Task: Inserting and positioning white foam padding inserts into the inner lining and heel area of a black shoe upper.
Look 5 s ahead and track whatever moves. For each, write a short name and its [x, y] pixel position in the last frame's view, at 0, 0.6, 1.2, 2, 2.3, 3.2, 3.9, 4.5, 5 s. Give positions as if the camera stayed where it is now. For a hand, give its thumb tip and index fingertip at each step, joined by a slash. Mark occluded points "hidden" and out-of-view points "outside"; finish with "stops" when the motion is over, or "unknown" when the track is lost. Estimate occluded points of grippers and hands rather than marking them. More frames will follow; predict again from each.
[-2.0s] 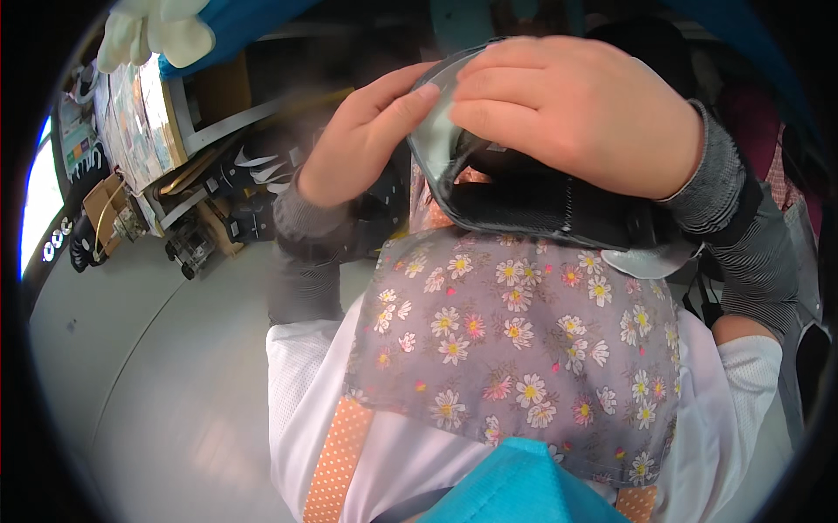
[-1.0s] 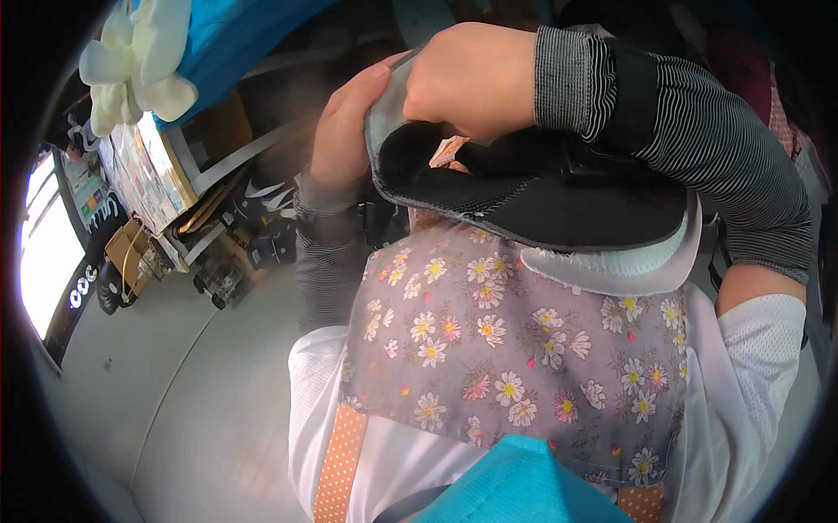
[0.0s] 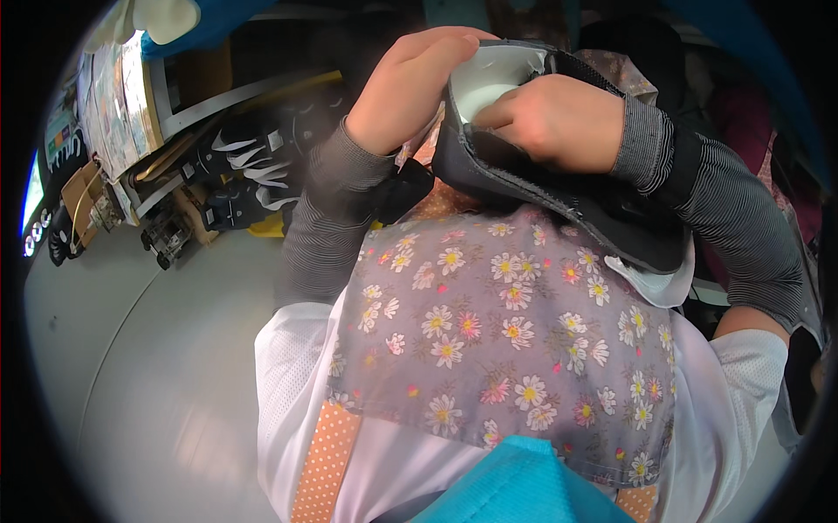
black shoe upper: [557, 177] [557, 181] [562, 167] [562, 187] [566, 184] [568, 178] [414, 34] [459, 111] [469, 124]
left hand: [462, 40]/[492, 46] [470, 38]/[502, 40] [474, 28]/[508, 37] [489, 38]/[505, 82] [484, 84]/[507, 60] [516, 122]/[504, 72] unknown
right hand: [523, 139]/[509, 131] [500, 149]/[503, 135] [560, 102]/[550, 88] [520, 83]/[531, 68] [527, 77]/[535, 62] [505, 63]/[503, 38] unknown

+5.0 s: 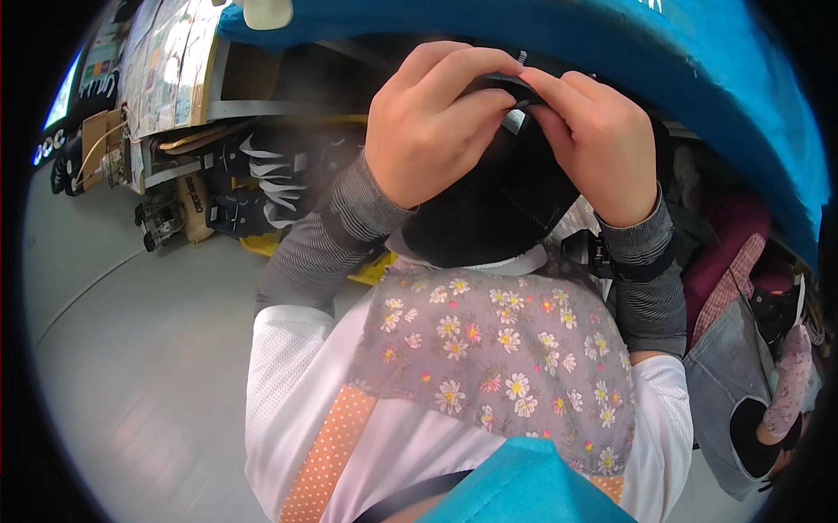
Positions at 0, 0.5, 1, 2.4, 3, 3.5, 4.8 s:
black shoe upper: [498, 183] [499, 188] [489, 193] [411, 147] [312, 182] [271, 185] [343, 242]
left hand: [490, 101]/[505, 90] [492, 103]/[503, 93] [501, 91]/[507, 77] [414, 3]/outside [359, 44]/[410, 17] [353, 36]/[381, 12] [314, 68]/[395, 20]
right hand: [543, 107]/[532, 77] [531, 111]/[528, 86] [529, 104]/[528, 82] outside [460, 46]/[479, 28] [464, 41]/[486, 51] [453, 138]/[495, 49]

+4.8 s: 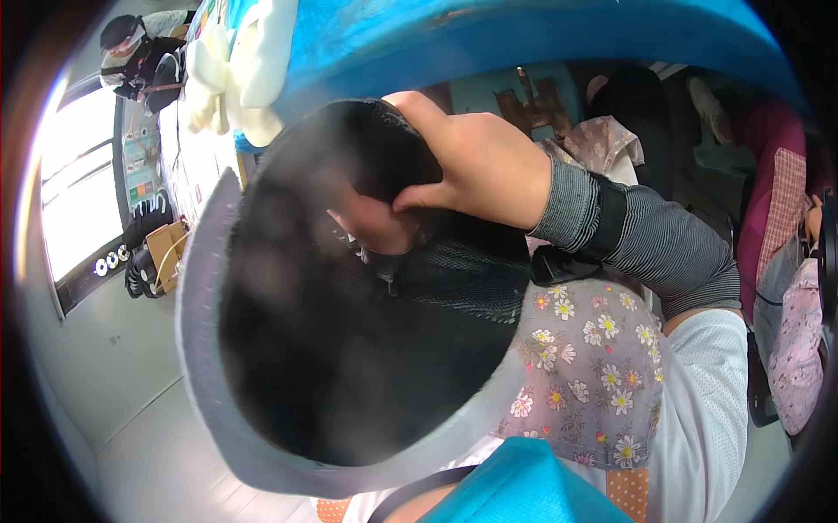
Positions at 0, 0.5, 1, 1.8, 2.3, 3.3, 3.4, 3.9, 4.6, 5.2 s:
black shoe upper: [354, 294] [377, 302] [355, 284] [604, 197] [581, 205] [607, 186] [621, 208] [609, 154] [621, 191] [568, 113]
left hand: [295, 179]/[336, 116] [297, 176]/[311, 130] [377, 145]/[394, 118] [495, 207]/[481, 196] [514, 252]/[491, 246] [504, 190]/[485, 183] [509, 199]/[488, 190] [551, 225]/[521, 228] [521, 196]/[508, 183] [482, 141]/[476, 116]
right hand: [411, 190]/[400, 107] [390, 156]/[420, 111] [378, 89]/[386, 59] [525, 130]/[491, 124] [503, 136]/[486, 119] [488, 132]/[488, 60] [498, 90]/[489, 52] [567, 116]/[532, 109] [525, 64]/[487, 27] [581, 62]/[543, 61]

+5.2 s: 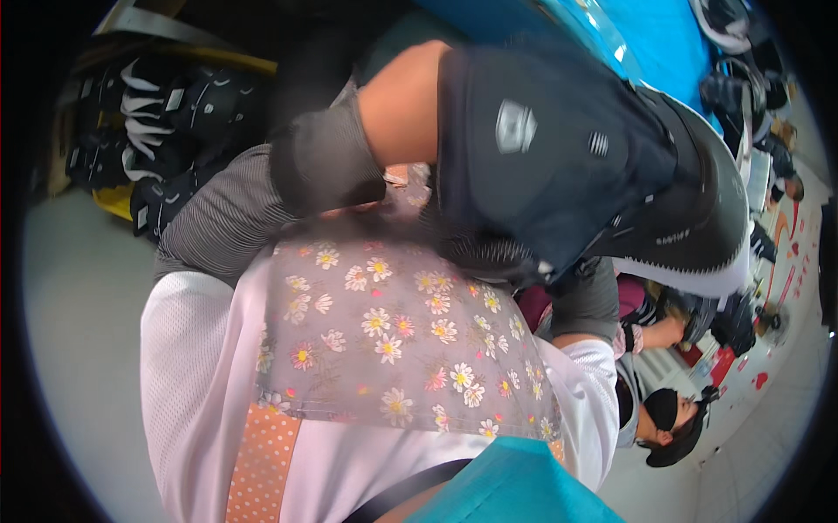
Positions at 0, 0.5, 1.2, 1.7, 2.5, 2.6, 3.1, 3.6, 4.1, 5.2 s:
black shoe upper: [583, 170] [597, 173] [619, 186] [611, 171] [574, 202] [575, 206] [574, 254] [579, 264] [577, 253] [579, 264]
left hand: [495, 117]/[515, 99] [510, 112]/[541, 94] [519, 90]/[522, 70] [524, 71]/[532, 59] [530, 116]/[542, 73] [533, 119]/[542, 75] [494, 204]/[509, 182] [507, 194]/[511, 169] [507, 217]/[491, 193] [518, 234]/[477, 200]
right hand: [615, 155]/[588, 121] [558, 141]/[531, 113] [576, 113]/[547, 82] [583, 114]/[552, 82] [601, 122]/[602, 90] [620, 138]/[625, 102] [644, 151]/[629, 127] [616, 158]/[608, 131] [595, 163]/[582, 146] [555, 148]/[552, 137]

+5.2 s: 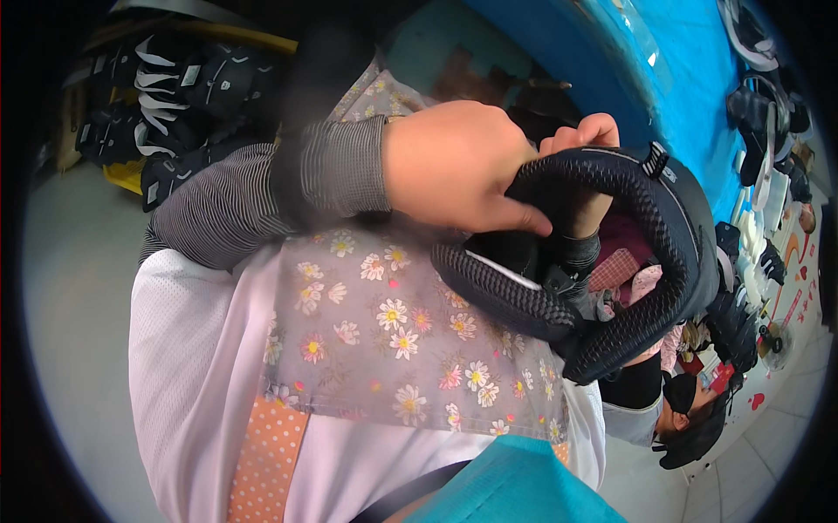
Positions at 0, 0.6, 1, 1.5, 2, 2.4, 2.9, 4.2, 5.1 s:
black shoe upper: [596, 268] [602, 259] [605, 270] [591, 247] [627, 262] [619, 265] [607, 205] [623, 236] [593, 239]
left hand: [536, 233]/[496, 194] [576, 235]/[539, 209] [561, 232]/[495, 204] [554, 188]/[512, 189] [557, 193]/[519, 158] [595, 201]/[512, 156] [557, 182]/[465, 164] [536, 197]/[538, 165] [571, 128]/[586, 110]
right hand: [579, 146]/[576, 133] [612, 173]/[586, 123] [591, 159]/[564, 109] [571, 150]/[569, 122] [648, 148]/[639, 120] [602, 130]/[592, 105] [550, 121]/[542, 101] [599, 128]/[585, 120] [607, 145]/[603, 113]

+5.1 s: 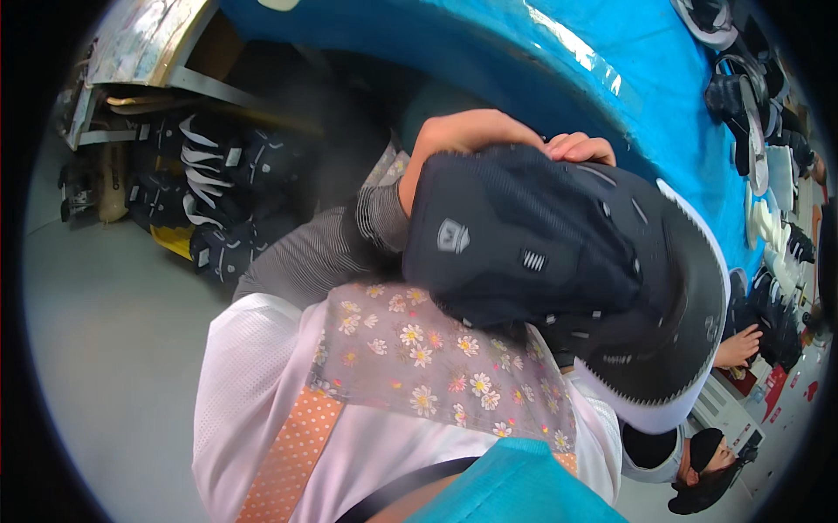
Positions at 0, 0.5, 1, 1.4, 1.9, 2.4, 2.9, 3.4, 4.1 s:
black shoe upper: [576, 268] [588, 314] [579, 308] [572, 306] [560, 296] [455, 123] [426, 63] [429, 72] [373, 41]
left hand: [529, 177]/[543, 159] [540, 282]/[563, 255] [533, 266]/[553, 240] [520, 265]/[533, 222] [514, 231]/[527, 205] [457, 116]/[453, 88] [449, 81]/[478, 87] [447, 85]/[475, 95] [422, 80]/[492, 103]
right hand: [581, 184]/[574, 157] [608, 228]/[596, 181] [594, 220]/[583, 175] [582, 214]/[567, 177] [554, 203]/[545, 164] [500, 120]/[526, 85] [533, 84]/[520, 95] [577, 83]/[561, 71] [559, 104]/[580, 89]

